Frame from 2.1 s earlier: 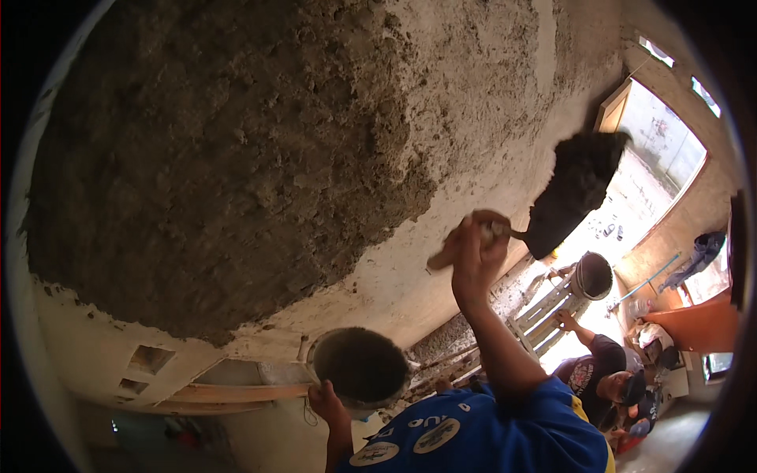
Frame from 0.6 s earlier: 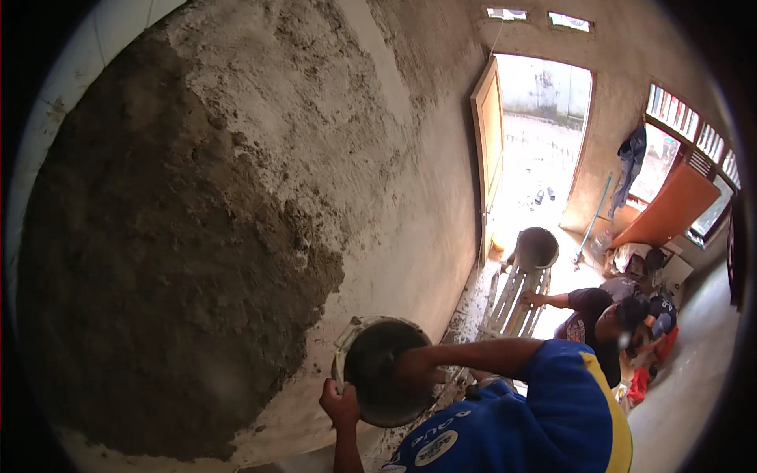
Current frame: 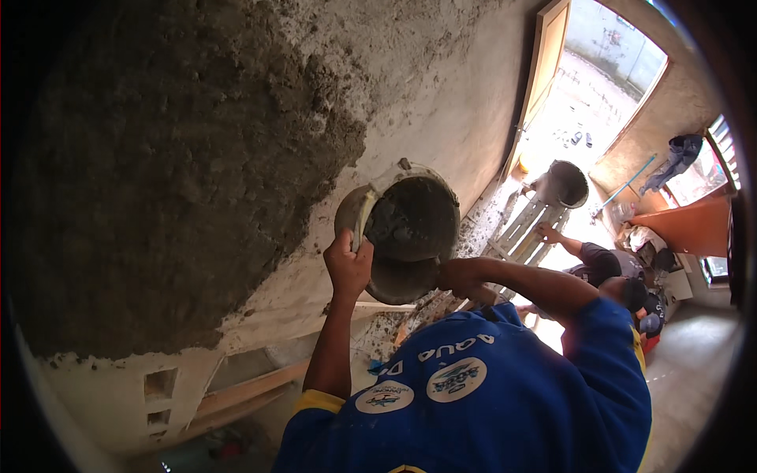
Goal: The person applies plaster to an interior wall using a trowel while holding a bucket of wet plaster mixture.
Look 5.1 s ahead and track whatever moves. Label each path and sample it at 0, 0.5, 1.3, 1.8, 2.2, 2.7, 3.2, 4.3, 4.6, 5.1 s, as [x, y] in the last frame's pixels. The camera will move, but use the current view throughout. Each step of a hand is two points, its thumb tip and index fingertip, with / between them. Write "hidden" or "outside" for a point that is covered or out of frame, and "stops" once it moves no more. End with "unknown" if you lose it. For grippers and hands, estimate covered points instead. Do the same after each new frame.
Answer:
metal trowel with wooden handle: [416, 274] [428, 263] [437, 76] [339, 242] [384, 255] [349, 281] [486, 8] [358, 255] [389, 288] [339, 287]
grey plaster bucket with yellow handle: [400, 233] [407, 231] [340, 267] [336, 324] [340, 277] [326, 247] [335, 319] [329, 274] [336, 280] [318, 263]
left hand: [363, 241]/[353, 250] [399, 239]/[386, 243] [310, 295]/[313, 303] [316, 340]/[312, 345] [341, 288]/[333, 299] [308, 286]/[309, 297] [314, 341]/[321, 349] [319, 293]/[315, 305] [352, 285]/[343, 293] [307, 313]/[307, 319]
right hand: [440, 288]/[442, 285] [436, 283]/[445, 288] [391, 169]/[385, 171] [371, 284]/[367, 273] [410, 276]/[412, 272] [372, 315]/[378, 316] [361, 75]/[369, 55] [387, 266]/[379, 251] [406, 308]/[403, 306] [368, 303]/[362, 316]

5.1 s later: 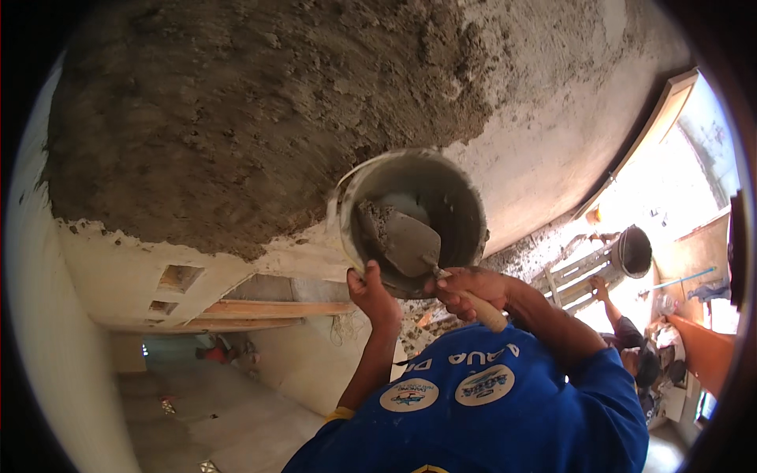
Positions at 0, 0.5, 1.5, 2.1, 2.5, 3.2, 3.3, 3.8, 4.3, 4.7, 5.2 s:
metal trowel with wooden handle: [420, 254] [655, 67] [598, 230] [621, 307] [641, 335] [633, 345] [602, 325] [570, 317] [610, 291] [550, 310] [524, 260]
grey plaster bucket with yellow handle: [410, 222] [377, 302] [592, 294] [622, 305] [636, 312] [653, 306] [653, 306] [653, 306] [653, 306] [653, 306] hidden
left hand: [372, 265]/[368, 271] [356, 312]/[355, 317] [534, 293]/[522, 285] [470, 288]/[464, 281] [421, 318]/[415, 313] [444, 306]/[438, 305] [462, 321]/[452, 322] [571, 468]/outside [526, 296]/[540, 264] [422, 364]/[421, 372] [455, 381]/[453, 376]
right hand: [442, 281]/[428, 291] [552, 18]/[564, 11] [561, 242]/[564, 241] [604, 295]/[603, 297] [631, 317]/[631, 320] [614, 322]/[612, 325] [581, 320]/[579, 323] [558, 334]/[560, 339] [590, 319]/[595, 317] [562, 325]/[566, 322] [536, 276]/[540, 272]

